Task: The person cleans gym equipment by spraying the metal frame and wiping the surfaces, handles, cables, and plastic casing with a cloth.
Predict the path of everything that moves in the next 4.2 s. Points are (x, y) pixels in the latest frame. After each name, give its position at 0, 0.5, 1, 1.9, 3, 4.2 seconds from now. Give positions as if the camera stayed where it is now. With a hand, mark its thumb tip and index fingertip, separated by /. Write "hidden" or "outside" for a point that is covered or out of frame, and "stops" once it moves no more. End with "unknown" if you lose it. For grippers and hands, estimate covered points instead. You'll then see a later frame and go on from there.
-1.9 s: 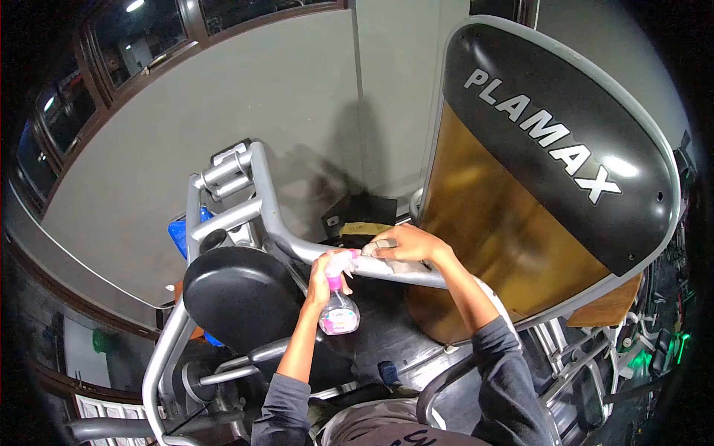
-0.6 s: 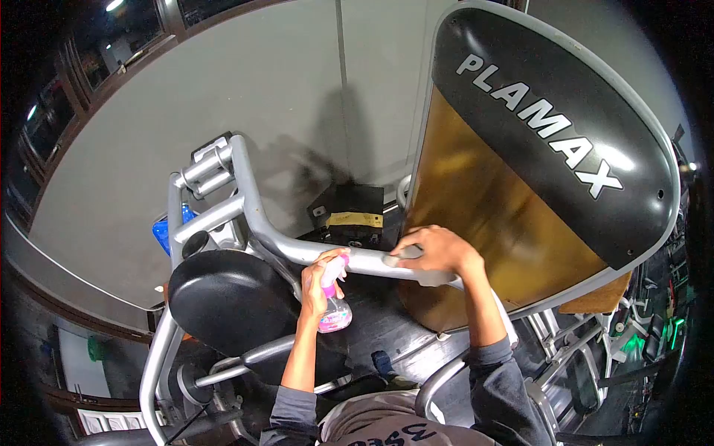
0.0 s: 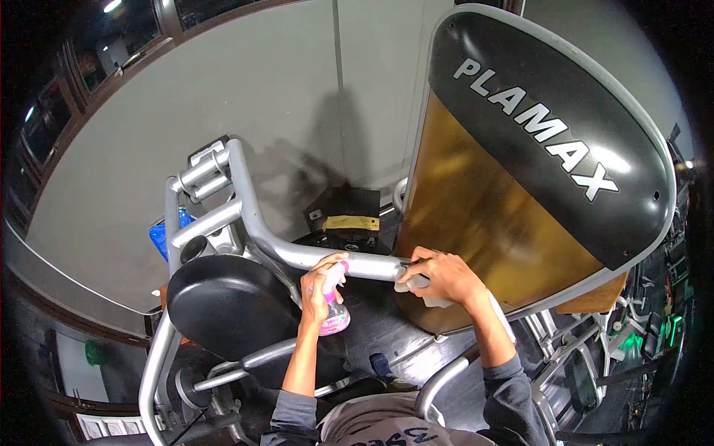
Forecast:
clear spray bottle with pink nozzle: (334, 307) (337, 305) (338, 302) (338, 303) (346, 307) (367, 304)
beige cleaning cloth: (419, 284) (398, 286) (397, 281) (431, 266) (456, 273) (442, 288)
left hand: (321, 267)/(342, 261) (325, 269)/(344, 259) (322, 270)/(343, 260) (322, 267)/(342, 258) (345, 266)/(360, 273) (371, 253)/(386, 269)
right hand: (416, 291)/(405, 280) (403, 297)/(395, 288) (394, 291)/(389, 278) (418, 255)/(422, 245) (456, 278)/(453, 263) (449, 295)/(444, 289)

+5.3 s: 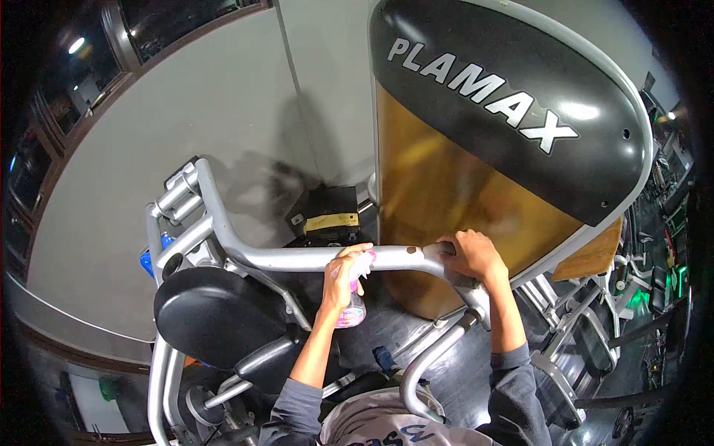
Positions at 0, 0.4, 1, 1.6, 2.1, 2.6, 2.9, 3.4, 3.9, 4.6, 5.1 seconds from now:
clear spray bottle with pink nozzle: (353, 298) (357, 299) (361, 297) (362, 294) (384, 298) (385, 300) (388, 297) (388, 301) (394, 345) (438, 318) (451, 309)
beige cleaning cloth: (448, 259) (419, 253) (426, 255) (441, 256) (427, 254) (422, 267) (445, 283) (466, 290) (473, 282) (459, 262) (475, 270)
left hand: (349, 253)/(369, 255) (357, 258)/(371, 249) (359, 258)/(374, 255) (358, 249)/(373, 242) (390, 248)/(395, 244) (393, 247)/(397, 244) (393, 247)/(398, 245) (395, 248)/(397, 246) (407, 300)/(412, 303) (452, 299)/(450, 302) (455, 296)/(453, 298)
right hand: (440, 258)/(436, 243) (406, 246)/(407, 237) (409, 242)/(421, 239) (435, 256)/(439, 246) (429, 259)/(425, 248) (426, 275)/(416, 266) (450, 288)/(447, 279) (470, 299)/(462, 287) (469, 287)/(465, 272) (460, 256)/(458, 252) (477, 270)/(467, 257)

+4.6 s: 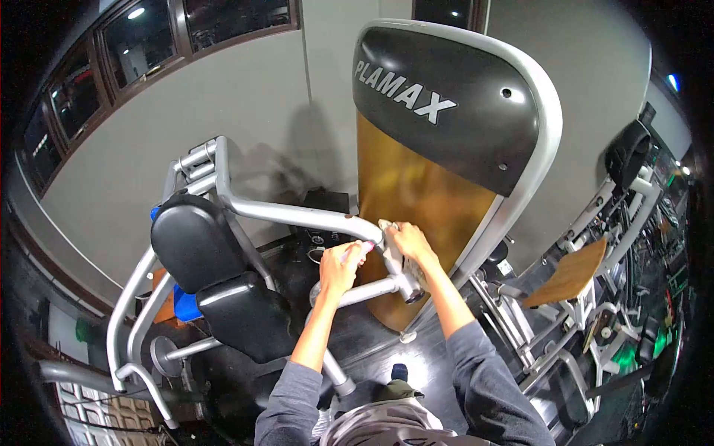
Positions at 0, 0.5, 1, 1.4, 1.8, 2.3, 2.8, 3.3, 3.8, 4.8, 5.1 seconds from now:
clear spray bottle with pink nozzle: (348, 261) (362, 258) (375, 260) (365, 256) (351, 247) (355, 248) (369, 258) (376, 263) stops
beige cleaning cloth: (390, 236) (401, 243) (430, 271) (411, 270) (371, 244) (390, 255) (409, 254) (413, 260) (430, 300) (406, 312) (412, 306)
left hand: (359, 244)/(364, 254) (363, 243)/(369, 254) (378, 250)/(371, 263) (364, 239)/(370, 252) (348, 234)/(355, 243) (355, 237)/(361, 247) (372, 249)/(373, 263) (377, 258)/(377, 269) stops
right hand: (389, 228)/(393, 230) (401, 241)/(398, 232) (428, 268)/(426, 256) (414, 272)/(408, 264) (368, 251)/(364, 240) (392, 257)/(389, 246) (406, 254)/(403, 244) (411, 260)/(409, 250) (427, 298)/(428, 287) (407, 306)/(419, 302) (426, 295)/(432, 290)

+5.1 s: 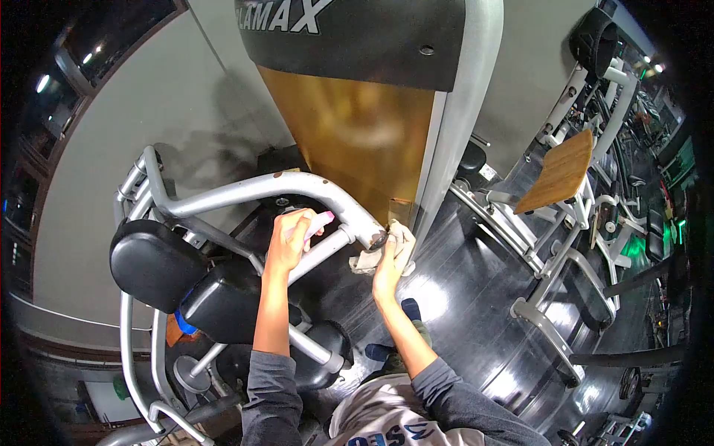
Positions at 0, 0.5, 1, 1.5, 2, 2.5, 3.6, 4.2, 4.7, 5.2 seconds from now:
clear spray bottle with pink nozzle: (315, 225) (318, 225) (308, 224) (288, 228) (290, 221) (285, 221) (283, 221) (245, 330) (264, 357) (265, 371)
beige cleaning cloth: (379, 254) (375, 249) (364, 263) (316, 280) (326, 261) (332, 249) (333, 278) (284, 296) (268, 298) (270, 299)
left hand: (309, 215)/(322, 226) (313, 217)/(318, 230) (302, 217)/(311, 230) (279, 217)/(295, 229) (280, 213)/(299, 223) (276, 211)/(296, 222) (270, 210)/(290, 224) (241, 301)/(255, 305) (251, 332)/(265, 332) (243, 353)/(259, 348)
right hand: (391, 237)/(398, 228) (375, 253)/(379, 235) (370, 278)/(361, 268) (311, 273)/(307, 259) (321, 253)/(318, 241) (320, 242)/(321, 232) (338, 257)/(348, 251) (273, 295)/(266, 281) (265, 303)/(261, 290) (269, 303)/(260, 293)

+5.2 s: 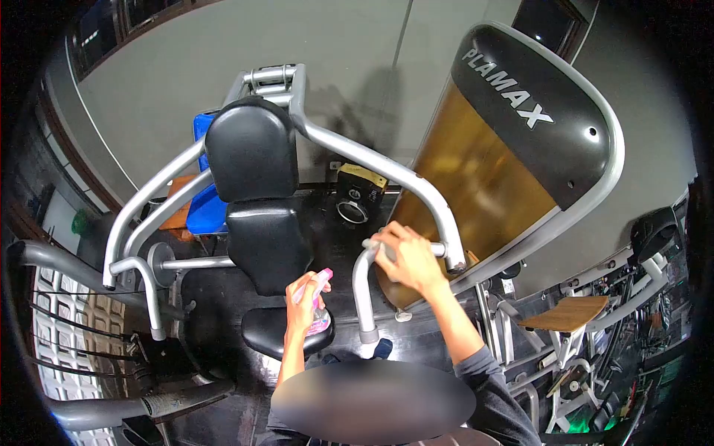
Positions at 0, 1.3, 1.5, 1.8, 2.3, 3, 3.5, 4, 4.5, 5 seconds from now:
clear spray bottle with pink nozzle: (319, 306) (315, 319) (309, 323) (306, 328) (307, 333) (337, 345) (346, 355) (346, 356) (333, 363) (318, 368)
beige cleaning cloth: (382, 252) (383, 311) (373, 270) (354, 310) (360, 328) (382, 312) (383, 337) (390, 351) (369, 357) (375, 365)
left hand: (316, 278)/(328, 283) (313, 291)/(322, 301) (307, 296)/(316, 302) (301, 303)/(312, 310) (301, 308)/(313, 313) (364, 339)/(349, 336) (371, 339)/(355, 337) (361, 336)/(349, 338) (341, 343)/(337, 349) (330, 351)/(326, 353)
right hand: (380, 253)/(376, 242) (376, 313)/(373, 302) (371, 273)/(365, 259) (357, 317)/(354, 304) (363, 333)/(358, 324) (379, 307)/(369, 299) (374, 319)/(363, 312) (389, 350)/(384, 336) (380, 332)/(366, 336) (379, 345)/(364, 345)

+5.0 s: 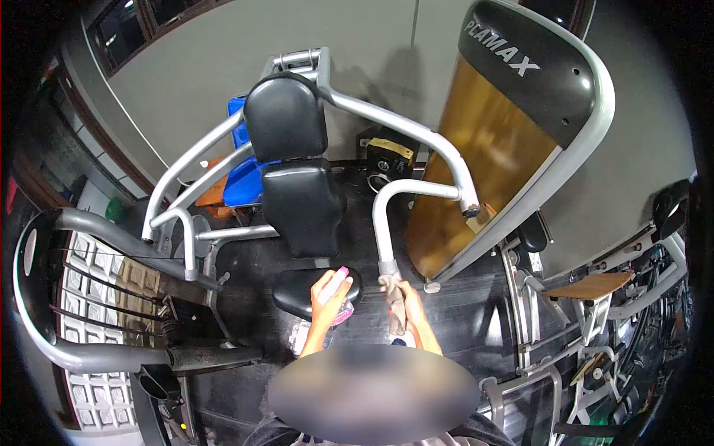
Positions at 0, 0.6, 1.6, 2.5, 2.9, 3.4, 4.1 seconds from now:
clear spray bottle with pink nozzle: (338, 297) (335, 301) (330, 309) (347, 312) (304, 338) (206, 373) (158, 393)
beige cleaning cloth: (395, 303) (382, 276) (409, 299) (381, 295) (347, 321) (238, 344) (170, 351)
left hand: (350, 278)/(346, 282) (349, 283)/(346, 287) (339, 288)/(336, 293) (348, 286)/(347, 291) (293, 314)/(296, 321) (192, 354)/(195, 355) (139, 375)/(146, 383)
right hand: (398, 281)/(385, 283) (377, 283)/(376, 272) (407, 282)/(405, 277) (402, 273)/(390, 273) (346, 293)/(333, 296) (227, 326)/(225, 326) (162, 342)/(160, 338)

